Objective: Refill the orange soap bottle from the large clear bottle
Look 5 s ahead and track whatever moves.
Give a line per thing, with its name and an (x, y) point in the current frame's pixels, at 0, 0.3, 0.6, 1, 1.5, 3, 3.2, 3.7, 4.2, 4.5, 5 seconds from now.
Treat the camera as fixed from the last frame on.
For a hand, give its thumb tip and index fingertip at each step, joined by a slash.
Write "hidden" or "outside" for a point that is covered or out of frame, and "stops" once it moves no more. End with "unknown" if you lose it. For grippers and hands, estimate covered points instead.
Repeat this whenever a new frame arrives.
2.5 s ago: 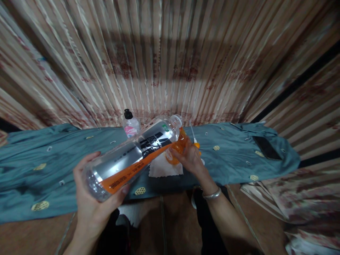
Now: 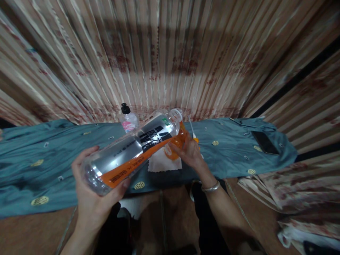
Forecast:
left hand: (131, 176)/(99, 152) (131, 177)/(100, 150) (130, 177)/(100, 149) (128, 179)/(98, 149) (130, 179)/(98, 148) (136, 181)/(99, 142) (134, 181)/(98, 146) (135, 179)/(102, 150) stops

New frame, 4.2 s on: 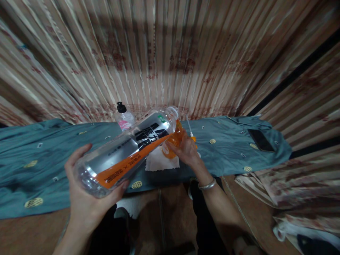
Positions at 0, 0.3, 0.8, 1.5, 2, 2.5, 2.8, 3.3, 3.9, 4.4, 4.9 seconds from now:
large clear bottle with orange and silver label: (127, 150) (127, 151) (127, 150) (128, 151) (128, 151) (129, 148) (131, 146) (133, 148) (130, 150) (128, 153) (129, 156)
left hand: (130, 178)/(95, 148) (130, 178)/(95, 149) (131, 178)/(97, 149) (131, 177)/(94, 145) (129, 179)/(95, 146) (124, 173)/(113, 150) (122, 171)/(117, 151) (123, 171)/(117, 150) (116, 175)/(100, 152) (123, 186)/(100, 154) (125, 194)/(99, 159)

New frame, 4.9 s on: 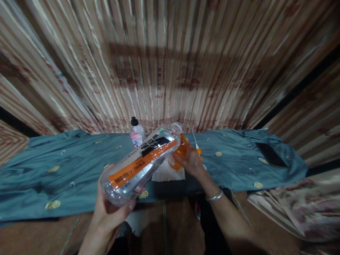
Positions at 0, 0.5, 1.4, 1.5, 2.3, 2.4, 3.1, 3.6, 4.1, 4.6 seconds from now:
left hand: (138, 196)/(116, 165) (139, 195)/(117, 164) (137, 197)/(115, 165) (137, 197)/(115, 166) (136, 198)/(117, 167) (136, 198)/(118, 167) (136, 200)/(119, 171) (137, 200)/(120, 172) (143, 204)/(121, 170) (143, 203)/(122, 172)

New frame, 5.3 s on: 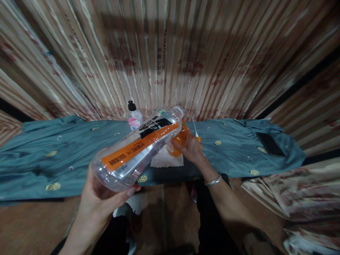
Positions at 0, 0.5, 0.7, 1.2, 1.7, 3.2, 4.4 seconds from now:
large clear bottle with orange and silver label: (138, 149) (138, 148) (137, 149) (137, 149) (138, 148) (139, 147) (145, 145)
left hand: (140, 186)/(114, 152) (139, 186)/(114, 151) (139, 186)/(113, 150) (140, 185)/(113, 150) (140, 185)/(116, 151) (138, 183)/(116, 152) (138, 165)/(135, 144)

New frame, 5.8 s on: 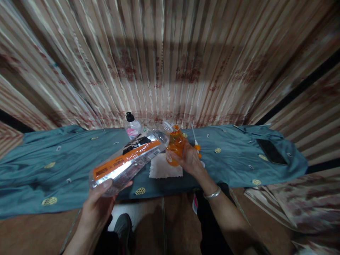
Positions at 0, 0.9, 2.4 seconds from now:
large clear bottle with orange and silver label: (130, 159) (124, 163) hidden
left hand: (115, 175)/(115, 162) (113, 182)/(113, 165) unknown

